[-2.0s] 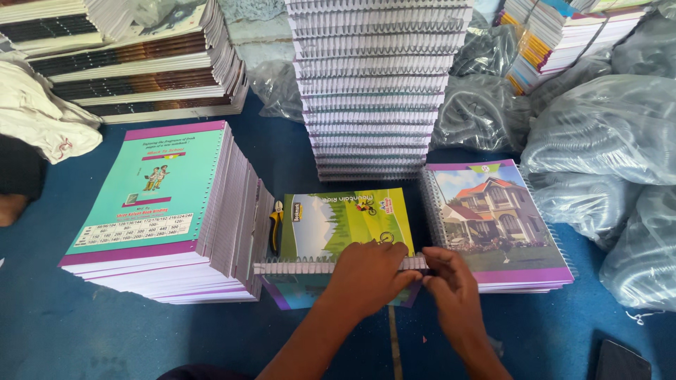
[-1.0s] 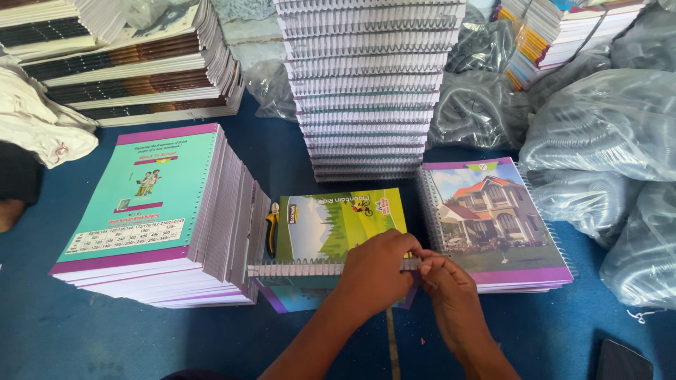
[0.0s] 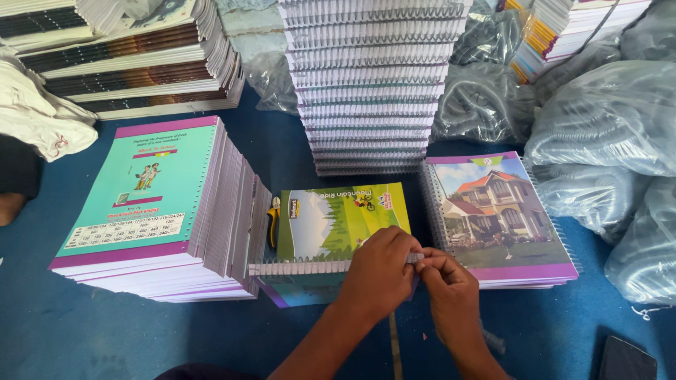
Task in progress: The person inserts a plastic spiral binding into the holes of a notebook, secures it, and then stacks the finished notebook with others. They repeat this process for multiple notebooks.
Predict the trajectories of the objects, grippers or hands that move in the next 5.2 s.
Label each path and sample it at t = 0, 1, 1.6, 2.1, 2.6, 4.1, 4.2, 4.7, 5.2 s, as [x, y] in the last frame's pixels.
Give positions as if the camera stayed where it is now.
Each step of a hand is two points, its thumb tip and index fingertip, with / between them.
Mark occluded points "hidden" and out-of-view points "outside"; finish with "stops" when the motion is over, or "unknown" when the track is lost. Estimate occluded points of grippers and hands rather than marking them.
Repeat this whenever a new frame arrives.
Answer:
teal and purple spiral-bound notebook: [333, 282] [336, 280] [337, 280] [336, 281] [335, 281] [347, 281] [346, 280] [342, 281] [329, 287]
left hand: [413, 266]/[413, 251] [414, 264]/[423, 248] [417, 276]/[425, 258] [418, 267]/[424, 240] [412, 266]/[419, 250] [292, 293]/[279, 271] [292, 294]/[280, 271] [292, 295]/[283, 271] [293, 293]/[277, 274]
right hand: [423, 264]/[415, 263] [436, 255]/[425, 253] [438, 254]/[425, 251] [439, 251]/[426, 249] [430, 255]/[422, 252] [400, 278]/[408, 265] [400, 279]/[408, 269] [381, 276]/[383, 219] [340, 288]/[330, 261]

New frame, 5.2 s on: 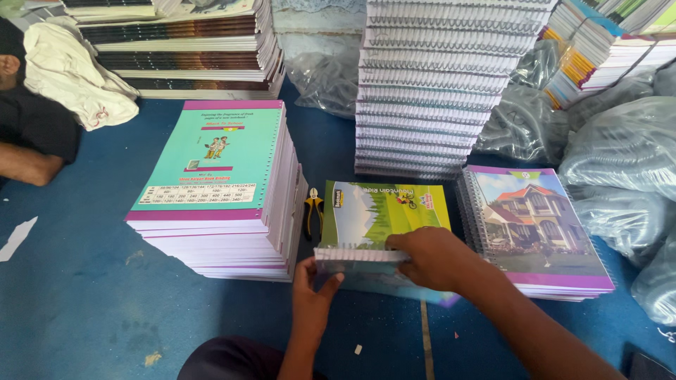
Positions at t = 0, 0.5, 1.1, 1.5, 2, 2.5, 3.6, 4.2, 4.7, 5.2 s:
teal and purple spiral-bound notebook: [380, 273] [403, 258] [451, 177] [450, 192] [450, 196] [446, 199] [553, 210] [539, 216] stops
left hand: [340, 276]/[323, 258] [369, 275]/[358, 249] [399, 191]/[391, 162] [403, 195]/[398, 176] [404, 195]/[393, 182] [399, 215]/[384, 199] [518, 214]/[507, 207] [507, 219]/[495, 212] [508, 219]/[488, 212] [522, 245]/[488, 212]
right hand: [398, 272]/[387, 247] [450, 263]/[447, 245] [484, 199]/[483, 180] [479, 208]/[484, 192] [474, 217]/[480, 205] [470, 230]/[471, 218] [606, 229]/[598, 213] [587, 232]/[585, 220] [584, 236]/[597, 212] [577, 231]/[602, 213]

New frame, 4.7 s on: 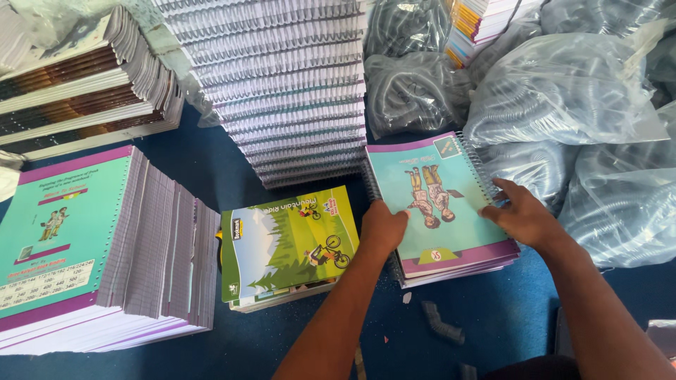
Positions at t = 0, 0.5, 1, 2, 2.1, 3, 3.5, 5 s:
left hand: [407, 212]/[392, 207] [418, 240]/[380, 213] [427, 247]/[382, 216] [344, 270]/[336, 249] [330, 279]/[323, 260] [105, 320]/[81, 278] [84, 315]/[76, 264] [56, 295]/[18, 273]
right hand: [484, 212]/[497, 181] [476, 208]/[503, 181] [479, 205]/[505, 181] [391, 234]/[391, 200] [365, 249]/[362, 218] [319, 292]/[312, 265] [320, 294]/[313, 265] [122, 257]/[123, 277]

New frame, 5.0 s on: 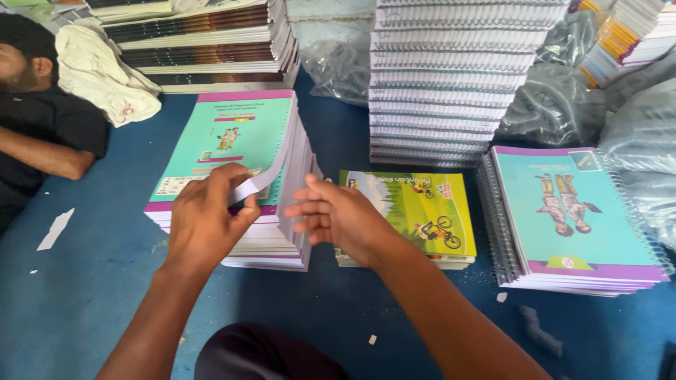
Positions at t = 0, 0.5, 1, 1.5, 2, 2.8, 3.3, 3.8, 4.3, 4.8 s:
teal and purple hole-punched notebook without spiral: [226, 149] [251, 169] [348, 160] [442, 186] [405, 215] [398, 248] [410, 247] [413, 218] [421, 196] [423, 200]
left hand: [254, 198]/[240, 171] [302, 206]/[302, 177] [361, 195]/[352, 188] [317, 169]/[383, 188] [352, 220]/[357, 211] [349, 258]/[352, 249] [350, 256]/[351, 251] [355, 232]/[349, 211] [355, 211]/[345, 188] [353, 203]/[347, 188]
right hand: [313, 179]/[296, 199] [289, 162]/[289, 169] [389, 159]/[379, 146] [481, 187]/[468, 154] [461, 227]/[429, 210] [455, 275]/[449, 239] [469, 231]/[490, 229] [480, 220]/[471, 214] [476, 216]/[481, 193] [480, 204]/[487, 188]

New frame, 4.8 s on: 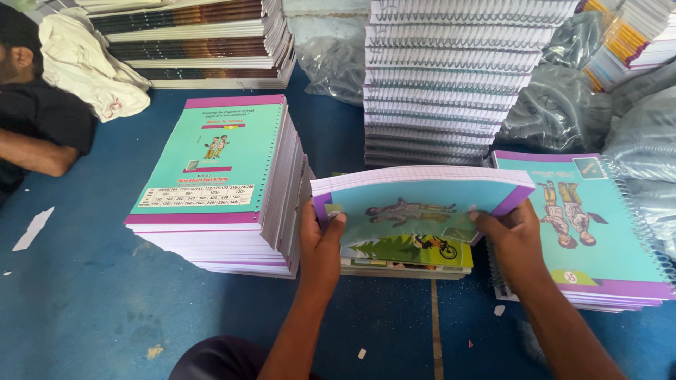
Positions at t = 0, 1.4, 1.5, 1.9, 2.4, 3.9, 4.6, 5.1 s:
teal and purple hole-punched notebook without spiral: [416, 210] [420, 201] [417, 204] [421, 206] [411, 207] [441, 184] [420, 173] [408, 215]
left hand: [343, 214]/[337, 198] [346, 208]/[337, 194] [349, 208]/[338, 192] [350, 206]/[342, 192] [350, 208]/[344, 196] [390, 193]/[378, 180] [381, 193]/[373, 181] [395, 251]/[384, 245]
right hand: [475, 217]/[483, 199] [478, 208]/[486, 187] [474, 210]/[482, 189] [494, 216]/[495, 188] [397, 190]/[395, 129] [472, 197]/[471, 184] [452, 179]/[460, 168] [417, 190]/[415, 164]

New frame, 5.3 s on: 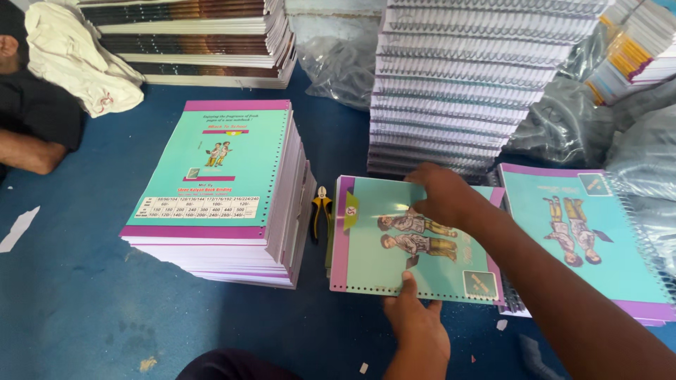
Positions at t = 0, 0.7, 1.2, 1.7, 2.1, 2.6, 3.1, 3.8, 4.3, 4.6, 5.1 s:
teal and purple hole-punched notebook without spiral: [416, 236] [411, 242] [417, 245] [417, 245] [417, 245] [419, 243] [419, 246] [420, 246] [418, 246] [419, 247] [424, 252]
left hand: [407, 274]/[399, 270] [407, 275]/[404, 277] [429, 324]/[432, 329] [403, 317]/[398, 324] [355, 295]/[344, 308] [368, 307]/[345, 272] [367, 302]/[351, 273] [367, 301]/[350, 272] [366, 301]/[351, 273] [365, 301]/[351, 274] [360, 304]/[334, 267]
right hand: [417, 211]/[407, 186] [411, 218]/[389, 181] [427, 207]/[438, 174] [548, 305]/[548, 293] [511, 313]/[522, 282] [517, 321]/[513, 286] [508, 321]/[508, 280] [509, 320]/[509, 281] [508, 320]/[510, 278] [507, 321]/[510, 279] [549, 311]/[558, 301]

